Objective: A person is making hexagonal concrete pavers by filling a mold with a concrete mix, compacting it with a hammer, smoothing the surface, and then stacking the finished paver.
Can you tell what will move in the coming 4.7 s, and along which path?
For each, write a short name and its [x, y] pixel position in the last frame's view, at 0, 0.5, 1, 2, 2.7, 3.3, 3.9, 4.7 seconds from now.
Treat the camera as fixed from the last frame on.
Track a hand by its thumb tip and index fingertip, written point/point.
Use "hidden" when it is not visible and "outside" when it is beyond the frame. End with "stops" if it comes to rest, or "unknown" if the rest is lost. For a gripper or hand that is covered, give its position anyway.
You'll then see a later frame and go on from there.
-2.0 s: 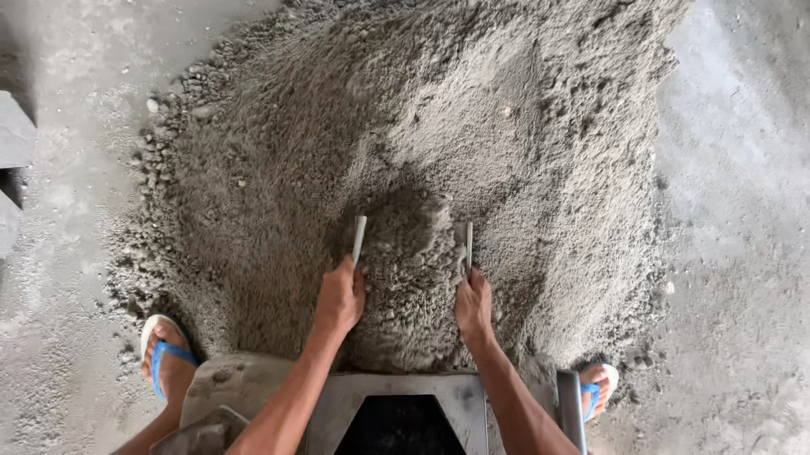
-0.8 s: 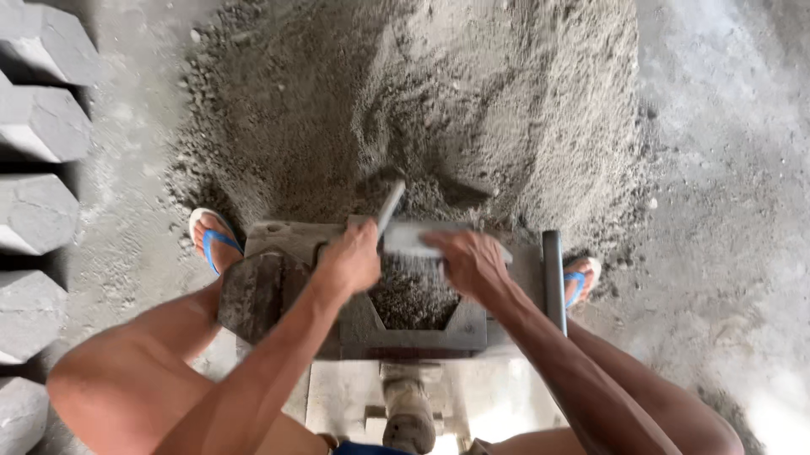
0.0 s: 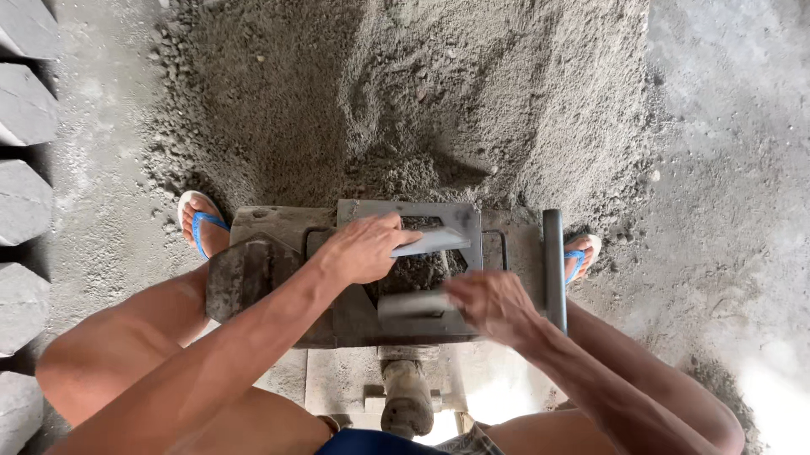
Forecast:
metal scraper plate: [420, 243] [335, 184] [384, 222] [438, 159] [409, 122] stops
metal scraper plate: [433, 303] [405, 172] [451, 219] [529, 296] [487, 130] stops
wooden hexagonal tamper: hidden hidden hidden hidden hidden hidden [192, 446] [391, 278]
steel rod: [554, 274] [554, 274] [554, 274] [554, 274] [554, 274] [554, 274] [555, 281] [555, 291]
left hand: [389, 257]/[412, 245] [338, 215]/[325, 196] [372, 279]/[367, 247] [404, 163]/[423, 156] [333, 172]/[328, 174] [196, 240]/[189, 239] [222, 439]/[189, 432] [435, 297]/[415, 239]
right hand: [464, 308]/[462, 311] [423, 173]/[419, 165] [479, 258]/[458, 225] [532, 308]/[533, 318] [516, 204]/[528, 190] [407, 245]/[412, 239] outside [548, 255]/[565, 239]

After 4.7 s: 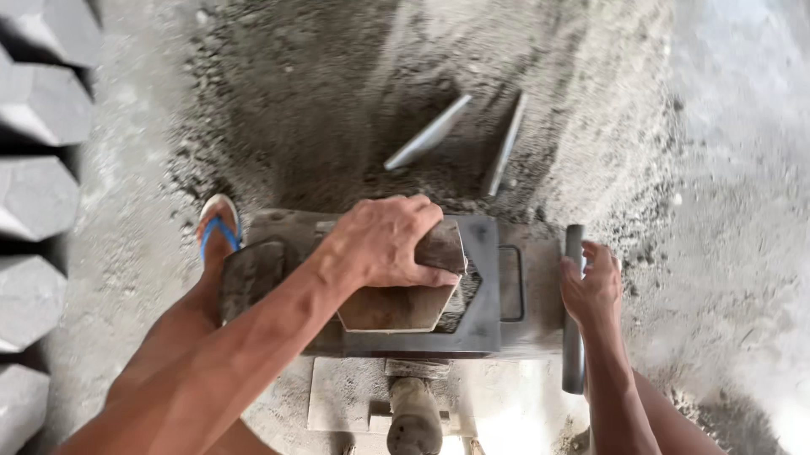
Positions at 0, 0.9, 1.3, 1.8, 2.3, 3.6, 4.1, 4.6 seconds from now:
wooden hexagonal tamper: [405, 274] [444, 272] [426, 282] [427, 284] [428, 281] [437, 282] outside outside
steel rod: [573, 308] [631, 271] [452, 368] [462, 358] [440, 361] [508, 316] stops
left hand: [450, 296]/[431, 237] [483, 299]/[478, 255] [399, 296]/[401, 252] [404, 299]/[398, 267] [401, 302]/[396, 274] [462, 308]/[449, 269] [73, 346]/[11, 313] outside
right hand: [567, 267]/[585, 252] [666, 225]/[642, 255] [437, 346]/[432, 383] [453, 320]/[444, 367] [442, 329]/[429, 371] [555, 315]/[548, 297] outside/[12, 323] outside

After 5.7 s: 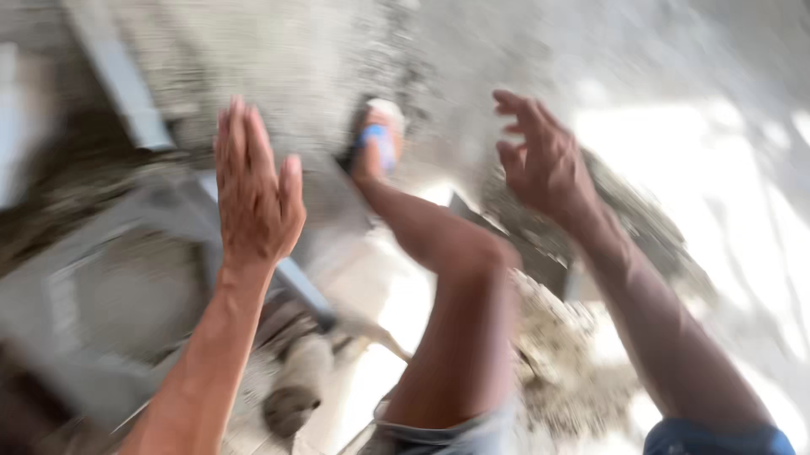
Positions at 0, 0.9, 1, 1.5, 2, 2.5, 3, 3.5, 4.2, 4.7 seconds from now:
thin rectangular metal sheet: hidden [488, 224] [460, 221] [466, 202] [549, 158] [221, 272] [62, 249] [126, 288] [101, 202] [165, 274]
left hand: [292, 167]/[254, 118] [514, 182]/[485, 170] [513, 177]/[480, 164] [470, 155]/[444, 149] [427, 137]/[418, 123] [33, 404]/[18, 363] outside outside [8, 421]/outside outside
right hand: [498, 147]/[498, 102] [485, 246]/[497, 248] [458, 241]/[466, 248] [471, 228]/[479, 234] [539, 196]/[551, 185] [234, 315]/[236, 305] [69, 235]/[47, 234] [151, 270]/[157, 269] [110, 204]/[119, 176] [174, 283]/[186, 256]

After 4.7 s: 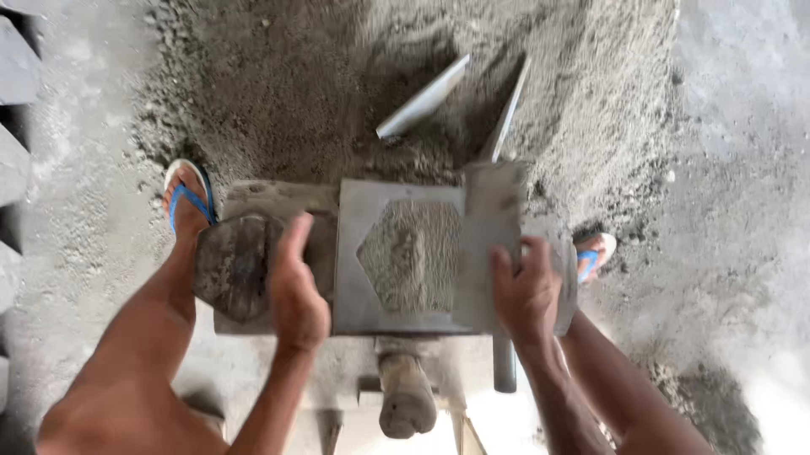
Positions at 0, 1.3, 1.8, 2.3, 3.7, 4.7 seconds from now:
steel rod: [504, 322] [504, 322] [504, 322] [504, 322] [504, 322] [501, 294]
thin rectangular metal sheet: [491, 246] outside outside hidden hidden hidden
dark hexagonal press lid: [243, 268] [243, 268] [243, 268] [243, 268] [415, 248] [420, 251]
left hand: [295, 268]/[309, 226] outside outside [297, 266]/[294, 257] [417, 270]/[416, 238] [444, 289]/[439, 227]
right hand: [498, 258]/[518, 248] outside outside [378, 301]/[357, 269] [437, 274]/[436, 241] [503, 272]/[524, 253]

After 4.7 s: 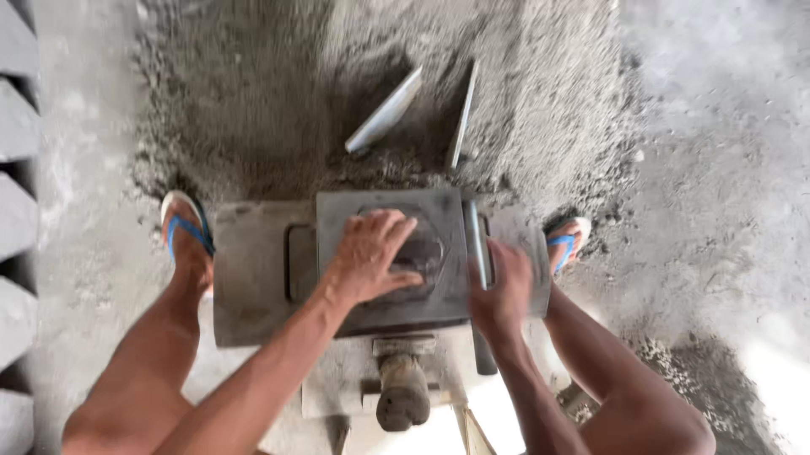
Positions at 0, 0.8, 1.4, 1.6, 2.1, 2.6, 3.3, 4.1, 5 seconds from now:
steel rod: [478, 287] [474, 254] [406, 300] [424, 273] [418, 298] [411, 300] [410, 331] [423, 344] [543, 256]
dark hexagonal press lid: [397, 254] [396, 262] [379, 261] [381, 263] [389, 258] [387, 258] [388, 263] [394, 258] [402, 252]
left hand: [421, 286]/[411, 231] [412, 296]/[383, 221] [385, 320]/[342, 242] [386, 321]/[344, 240] [389, 318]/[348, 240] [389, 319]/[348, 240] [386, 328]/[344, 243] [391, 320]/[352, 242] [540, 255]/[535, 234]
right hand: [473, 265]/[490, 246] [468, 266]/[463, 273] [387, 272]/[382, 321] [417, 275]/[417, 298] [393, 278]/[397, 313] [398, 273]/[391, 313] [377, 305]/[389, 337] [411, 318]/[408, 362] [537, 266]/[556, 262]

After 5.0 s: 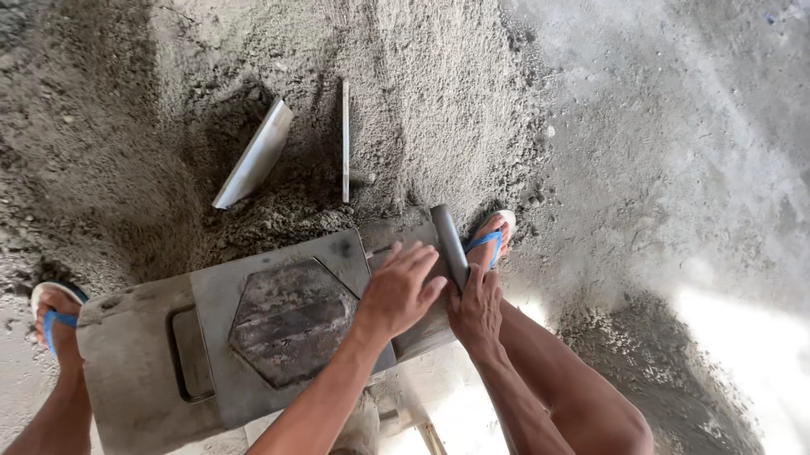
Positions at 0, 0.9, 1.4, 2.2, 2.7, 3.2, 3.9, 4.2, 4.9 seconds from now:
square steel mold with hexagonal cavity: [291, 325] [297, 324] [333, 454] [348, 411] stops
steel rod: [461, 272] [451, 289] stops
dark hexagonal press lid: [292, 324] [295, 324] outside outside outside outside [88, 407] [102, 394] [102, 394]
left hand: [444, 290]/[438, 263] [163, 321]/[177, 321] outside/[201, 453] [255, 448]/[259, 436] outside outside [105, 403]/[70, 416] [104, 430]/[40, 443] outside/[278, 449]
right hand: [453, 290]/[472, 279] [371, 255]/[370, 252] [410, 384]/[413, 380] [422, 395]/[424, 379] outside outside [96, 383]/[67, 392] [109, 428]/[57, 407] [398, 417]/[364, 419]

